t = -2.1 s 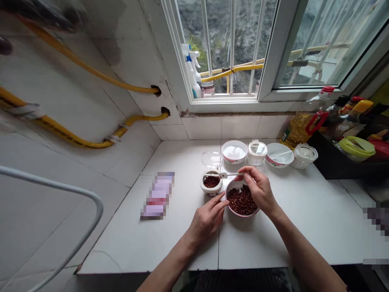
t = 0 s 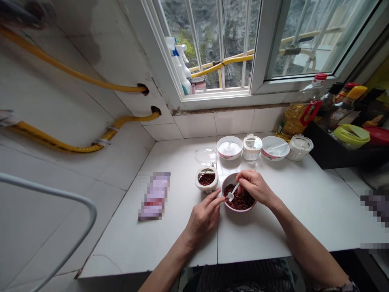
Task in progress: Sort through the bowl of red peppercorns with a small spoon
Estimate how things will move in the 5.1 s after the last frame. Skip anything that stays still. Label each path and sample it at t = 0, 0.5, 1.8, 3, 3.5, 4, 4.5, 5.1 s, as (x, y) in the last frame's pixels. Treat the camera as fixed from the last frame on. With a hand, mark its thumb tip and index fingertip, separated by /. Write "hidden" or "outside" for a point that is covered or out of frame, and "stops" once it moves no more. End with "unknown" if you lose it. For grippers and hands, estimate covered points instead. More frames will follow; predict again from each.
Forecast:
small white plastic spoon: (234, 191) (235, 186) (235, 187) (229, 173) (236, 186) (235, 186) (237, 186) (233, 188)
right hand: (241, 180)/(238, 186) (243, 175)/(240, 177) (245, 175)/(241, 181) (241, 171)/(235, 171) (242, 177)/(237, 183) (244, 175)/(240, 181) (245, 177)/(241, 180) (241, 178)/(237, 183)

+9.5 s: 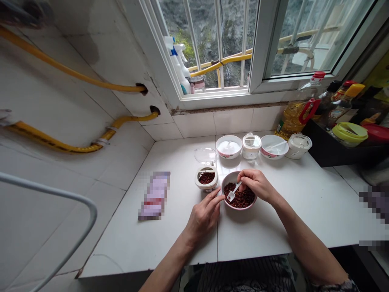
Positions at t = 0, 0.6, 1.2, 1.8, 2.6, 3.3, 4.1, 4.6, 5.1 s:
small white plastic spoon: (235, 191) (235, 190) (236, 192) (236, 193) (236, 189) (222, 170) (242, 188) (238, 188) (238, 185)
right hand: (241, 180)/(239, 184) (241, 178)/(240, 180) (243, 180)/(239, 187) (242, 182)/(239, 188) (243, 177)/(240, 184) (234, 166)/(228, 168) (243, 181)/(240, 186) (245, 177)/(240, 183) (247, 174)/(244, 178)

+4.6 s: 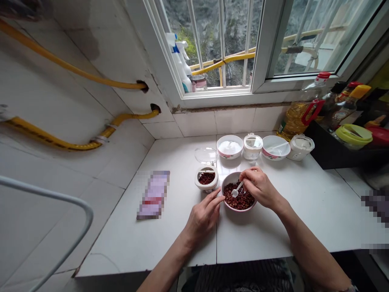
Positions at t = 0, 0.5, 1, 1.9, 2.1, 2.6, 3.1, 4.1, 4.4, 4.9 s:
small white plastic spoon: (238, 189) (239, 187) (238, 182) (226, 175) (240, 181) (235, 185) (236, 183) (214, 175) (235, 176) (237, 185)
right hand: (246, 178)/(241, 184) (248, 176)/(245, 180) (248, 171)/(246, 173) (241, 172)/(235, 173) (247, 172)/(244, 177) (244, 174)/(241, 178) (244, 173)/(241, 177) (227, 179)/(217, 179) (246, 169)/(241, 171) (245, 174)/(241, 179)

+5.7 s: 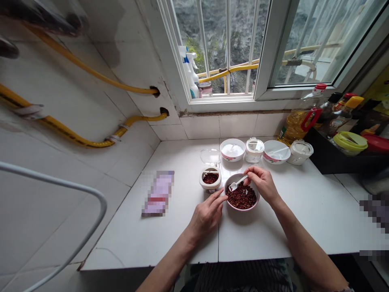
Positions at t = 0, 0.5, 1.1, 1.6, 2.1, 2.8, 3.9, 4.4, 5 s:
small white plastic spoon: (238, 182) (238, 182) (228, 171) (240, 176) (238, 184) (238, 185) (221, 174) (240, 180) (236, 184)
right hand: (247, 172)/(244, 175) (246, 173)/(242, 177) (241, 170)/(236, 170) (250, 170)/(246, 171) (246, 176)/(242, 180) (245, 176)/(241, 180) (234, 174)/(228, 174) (248, 174)/(243, 178) (246, 176)/(242, 179)

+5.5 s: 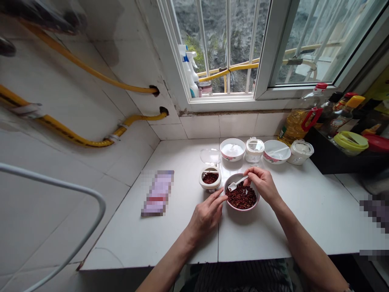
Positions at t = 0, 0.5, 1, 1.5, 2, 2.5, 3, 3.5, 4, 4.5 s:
small white plastic spoon: (238, 182) (223, 170) (239, 181) (235, 185) (237, 183) (235, 185) (222, 178) (230, 178) (236, 175) (238, 185)
right hand: (247, 173)/(244, 177) (236, 171)/(231, 171) (247, 175)/(242, 179) (245, 176)/(241, 180) (246, 175)/(242, 180) (245, 175)/(242, 177) (235, 177)/(229, 178) (242, 173)/(239, 175) (248, 170)/(245, 171) (246, 176)/(242, 181)

